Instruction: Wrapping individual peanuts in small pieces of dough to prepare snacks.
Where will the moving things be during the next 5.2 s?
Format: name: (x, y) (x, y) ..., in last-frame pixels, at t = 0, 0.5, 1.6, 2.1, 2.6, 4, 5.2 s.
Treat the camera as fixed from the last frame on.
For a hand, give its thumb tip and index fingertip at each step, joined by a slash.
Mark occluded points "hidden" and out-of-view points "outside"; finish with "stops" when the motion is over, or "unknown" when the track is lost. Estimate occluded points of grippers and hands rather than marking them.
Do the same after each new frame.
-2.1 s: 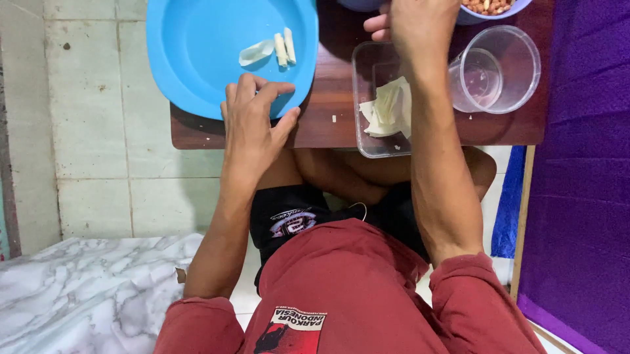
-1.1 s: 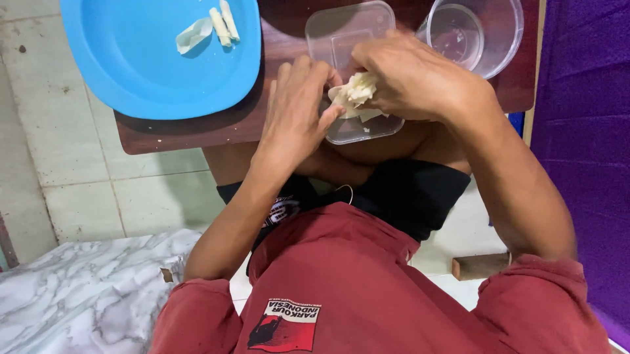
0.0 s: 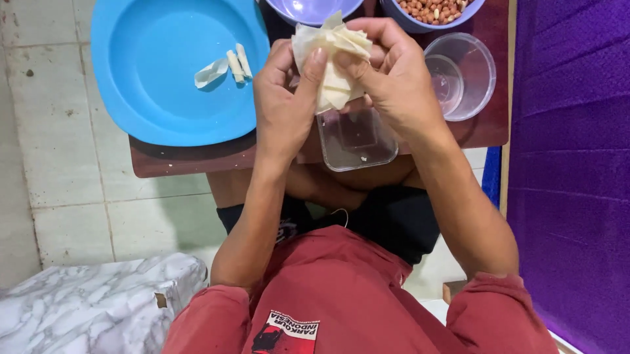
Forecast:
stack of pale dough squares: (332, 61) (317, 63) (335, 74) (326, 109) (334, 88) (343, 71) (337, 76)
left hand: (325, 59)/(327, 54) (308, 60)/(313, 56) (307, 40)/(315, 1) (316, 51)/(351, 38) (316, 49)/(328, 24) (335, 53)/(333, 19) (333, 74)/(328, 66)
right hand: (343, 61)/(350, 31) (376, 37)/(381, 18) (333, 77)/(322, 57) (325, 112)/(313, 95) (343, 77)/(333, 67) (353, 74)/(343, 40) (339, 80)/(338, 60)

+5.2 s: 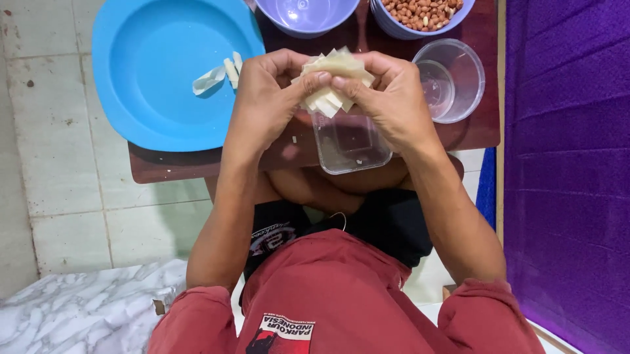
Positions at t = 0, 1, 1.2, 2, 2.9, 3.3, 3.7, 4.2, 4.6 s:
stack of pale dough squares: (333, 81) (309, 12) (307, 13) (298, 18) (312, 45) stops
single small dough piece: (208, 81) (208, 81) (208, 81) (208, 81) (202, 100) (332, 132) (354, 134) (362, 133) (355, 131)
left hand: (329, 78)/(325, 71) (295, 52)/(280, 9) (293, 52)/(278, 7) (289, 57)/(274, 11) (212, 112)/(201, 98) (339, 144)/(331, 116) (351, 138)/(360, 114) (356, 136)/(352, 99) (349, 128)/(351, 117)
right hand: (335, 84)/(334, 65) (324, 7)/outside outside (320, 24)/(315, 15) (265, 118)/(261, 107) (348, 139)/(350, 137) (356, 148)/(365, 127) (364, 144)/(372, 135) (368, 132)/(368, 120)

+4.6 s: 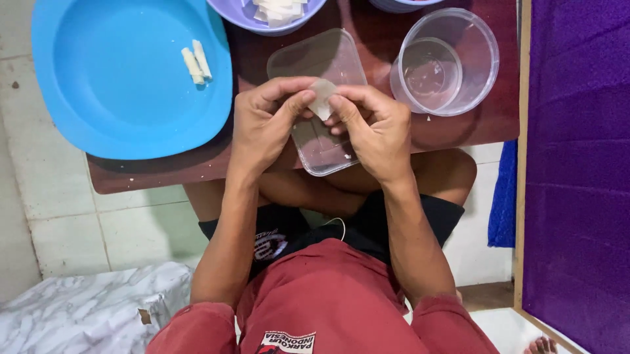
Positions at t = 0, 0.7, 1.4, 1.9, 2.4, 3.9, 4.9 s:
single small dough piece: (321, 98) (323, 99) (318, 104) (319, 101) (302, 94) (312, 101) (311, 100)
left hand: (314, 95)/(316, 83) (320, 108)/(322, 96) (312, 95)/(319, 91) (310, 98)/(311, 94) (254, 103)/(242, 82) (290, 87)/(301, 66) (294, 95)/(305, 104)
right hand: (334, 98)/(334, 85) (333, 111)/(334, 95) (325, 92)/(325, 85) (328, 100)/(332, 95) (308, 104)/(317, 97) (331, 99)/(322, 90) (325, 101)/(324, 99)

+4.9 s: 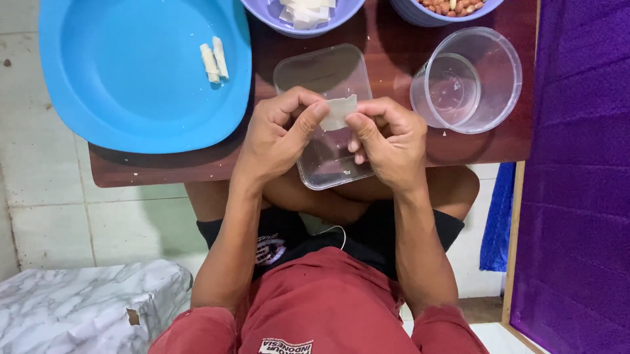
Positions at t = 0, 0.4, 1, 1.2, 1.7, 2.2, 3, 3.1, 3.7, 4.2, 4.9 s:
single small dough piece: (338, 112) (337, 104) (337, 103) (330, 107) (388, 107) (397, 115) (378, 117) (376, 118) (370, 110) (367, 107) (360, 142)
left hand: (325, 108)/(333, 117) (334, 118)/(334, 109) (328, 110)/(332, 107) (316, 103)/(328, 95) (379, 101)/(379, 89) (382, 114)/(392, 88) (365, 121)/(374, 93) (363, 123)/(372, 96) (352, 119)/(363, 99) (355, 119)/(365, 99) (360, 141)/(356, 131)
right hand: (352, 114)/(349, 112) (348, 116)/(348, 110) (348, 111)/(347, 111) (345, 113)/(343, 102) (464, 100)/(463, 98) (469, 150)/(427, 114) (390, 150)/(392, 100) (386, 151)/(392, 100) (363, 159)/(358, 120) (366, 152)/(368, 106) (374, 133)/(376, 110)

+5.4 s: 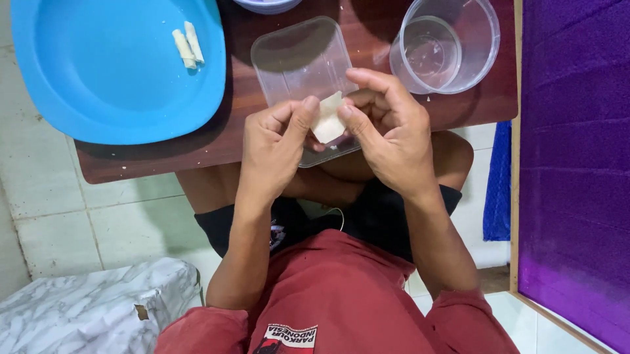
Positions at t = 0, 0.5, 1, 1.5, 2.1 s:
single small dough piece: (329, 118) (323, 94) (321, 103) (323, 102) (324, 108)
left hand: (318, 105)/(328, 111) (302, 108)/(317, 96) (306, 111)/(313, 90) (304, 110)/(318, 92) (314, 111)/(320, 100)
right hand: (341, 108)/(349, 68) (317, 133)/(313, 98) (315, 130)/(308, 88) (309, 124)/(304, 82) (338, 108)/(339, 101)

